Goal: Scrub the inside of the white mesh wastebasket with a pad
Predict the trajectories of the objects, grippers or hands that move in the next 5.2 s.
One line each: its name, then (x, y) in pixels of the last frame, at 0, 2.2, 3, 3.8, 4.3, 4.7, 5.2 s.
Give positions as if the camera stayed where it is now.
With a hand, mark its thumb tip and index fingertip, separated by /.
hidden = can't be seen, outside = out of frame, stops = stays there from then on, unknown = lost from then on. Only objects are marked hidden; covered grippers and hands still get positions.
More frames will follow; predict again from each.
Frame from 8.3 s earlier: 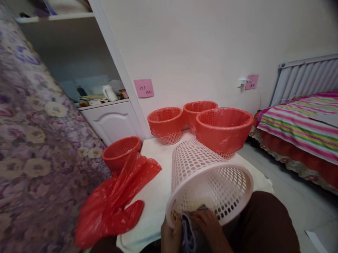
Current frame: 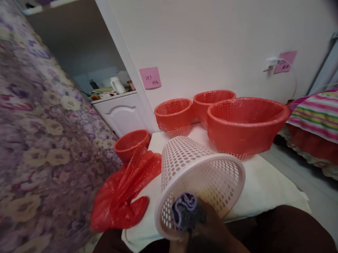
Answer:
gray-purple scrubbing pad: (189, 212) (186, 207) (204, 187) (198, 186) (194, 193) (192, 200) (203, 185)
right hand: (193, 224)/(186, 203) (199, 221)/(184, 204) (218, 193)/(202, 183) (211, 196)/(197, 180) (210, 200)/(195, 189) (203, 210)/(191, 193) (217, 192)/(204, 180)

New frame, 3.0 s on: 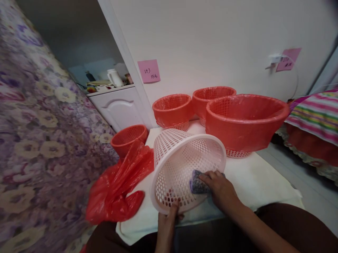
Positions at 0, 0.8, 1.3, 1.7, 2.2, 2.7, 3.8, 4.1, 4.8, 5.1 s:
gray-purple scrubbing pad: (200, 183) (194, 182) (190, 188) (187, 195) (199, 181) (189, 192) (195, 186) (188, 194) (186, 196) (199, 182)
left hand: (178, 198)/(172, 192) (177, 200)/(174, 194) (181, 203)/(177, 198) (183, 207)/(180, 202) (178, 203)/(175, 194) (184, 205)/(184, 203) (182, 203)/(179, 199) (185, 204)/(184, 208) (183, 204)/(182, 208) (175, 202)/(174, 203)
right hand: (213, 189)/(198, 179) (207, 191)/(193, 176) (205, 196)/(191, 184) (197, 205)/(187, 188) (212, 188)/(200, 176) (205, 199)/(192, 188) (204, 196)/(195, 181) (201, 201)/(190, 189) (197, 204)/(187, 191) (212, 187)/(201, 176)

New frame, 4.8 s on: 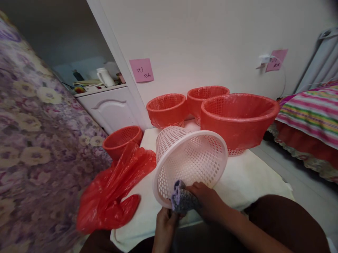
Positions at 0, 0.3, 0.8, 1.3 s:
gray-purple scrubbing pad: (183, 197) (196, 182) (187, 194) (186, 191)
left hand: (180, 206)/(180, 210) (172, 204)/(171, 206) (180, 206)/(180, 212) (180, 206)/(179, 207)
right hand: (195, 205)/(185, 192) (209, 187)/(198, 176) (199, 199)/(188, 188) (193, 201)/(186, 189)

